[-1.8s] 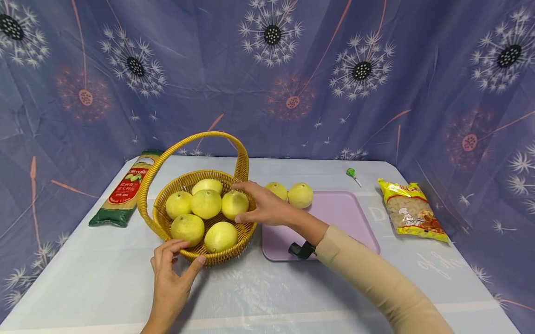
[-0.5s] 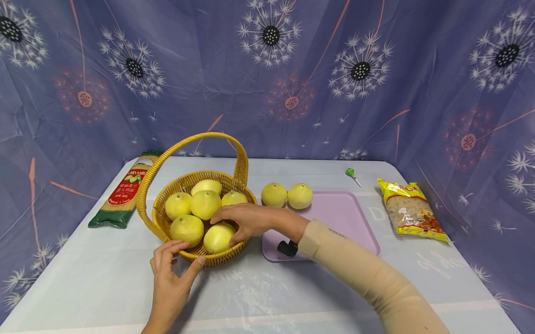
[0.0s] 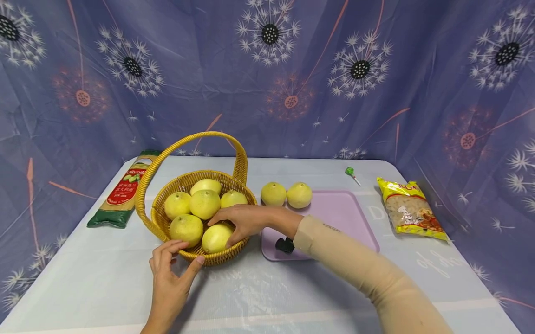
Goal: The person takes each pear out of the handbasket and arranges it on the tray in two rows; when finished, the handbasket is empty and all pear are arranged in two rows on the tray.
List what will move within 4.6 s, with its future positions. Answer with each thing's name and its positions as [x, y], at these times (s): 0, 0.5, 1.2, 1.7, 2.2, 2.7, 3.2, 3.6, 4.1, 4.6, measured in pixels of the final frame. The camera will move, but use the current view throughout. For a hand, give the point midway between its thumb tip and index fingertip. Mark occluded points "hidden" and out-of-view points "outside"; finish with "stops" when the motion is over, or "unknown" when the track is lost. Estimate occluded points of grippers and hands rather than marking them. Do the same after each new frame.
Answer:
yellow pear: [217, 238] [216, 238] [215, 238] [215, 232] [220, 218] [231, 205] [249, 193] [265, 187] [279, 183] [289, 182]
right hand: [216, 238] [212, 239] [210, 239] [211, 233] [217, 217] [229, 203] [249, 190] [267, 182] [282, 178] [293, 178]

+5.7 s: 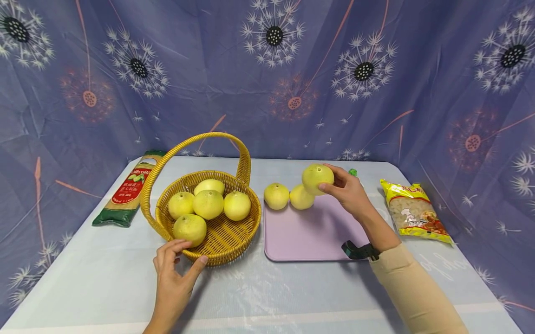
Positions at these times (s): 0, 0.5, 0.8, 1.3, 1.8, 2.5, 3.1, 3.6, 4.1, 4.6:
yellow pear: [318, 179] [326, 182] [329, 184] [329, 189] [328, 192] [328, 195] stops
right hand: [322, 175] [330, 177] [333, 180] [334, 184] [333, 188] [332, 191] [332, 192] [332, 192] [336, 188] [335, 179]

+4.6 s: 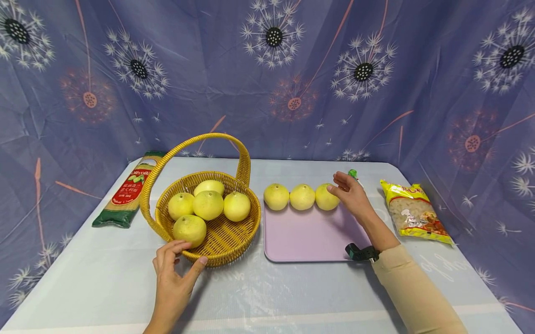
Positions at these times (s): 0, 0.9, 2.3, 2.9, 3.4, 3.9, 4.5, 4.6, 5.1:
right hand: [335, 179] [299, 172] [241, 179] [220, 181] [210, 182] [206, 185] [202, 196] [201, 198] [201, 203]

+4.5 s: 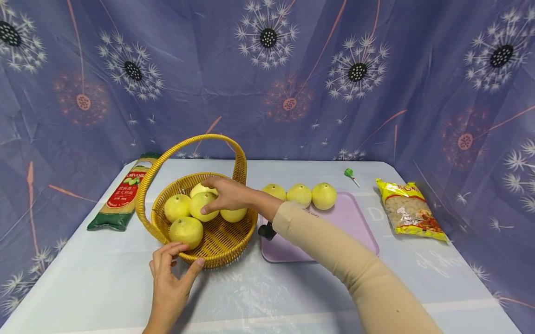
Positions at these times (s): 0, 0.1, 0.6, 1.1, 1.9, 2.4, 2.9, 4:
yellow pear: [205, 206] [205, 206] [204, 206] [203, 206] [203, 206] [204, 206] [206, 203] [229, 186]
right hand: [198, 198] [197, 199] [197, 204] [197, 205] [198, 205] [199, 204] [201, 200] [227, 183]

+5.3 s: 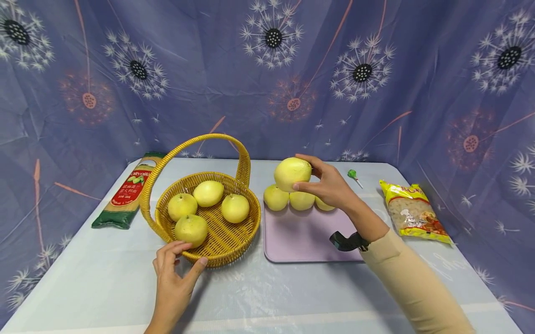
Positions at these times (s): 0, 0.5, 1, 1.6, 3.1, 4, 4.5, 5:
yellow pear: [293, 174] [318, 175] [339, 179] [355, 186] [353, 196] stops
right hand: [295, 170] [322, 171] [343, 174] [360, 181] [354, 189] stops

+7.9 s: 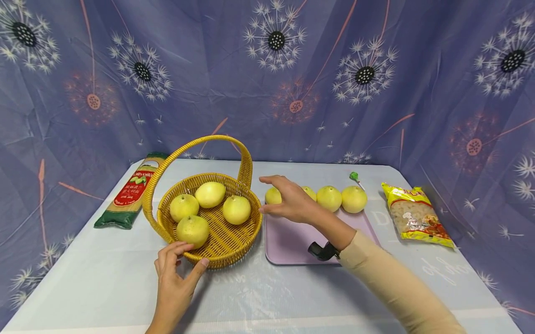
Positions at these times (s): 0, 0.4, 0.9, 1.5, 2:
right hand: [259, 194] [247, 197] [238, 197] [232, 200] [229, 205]

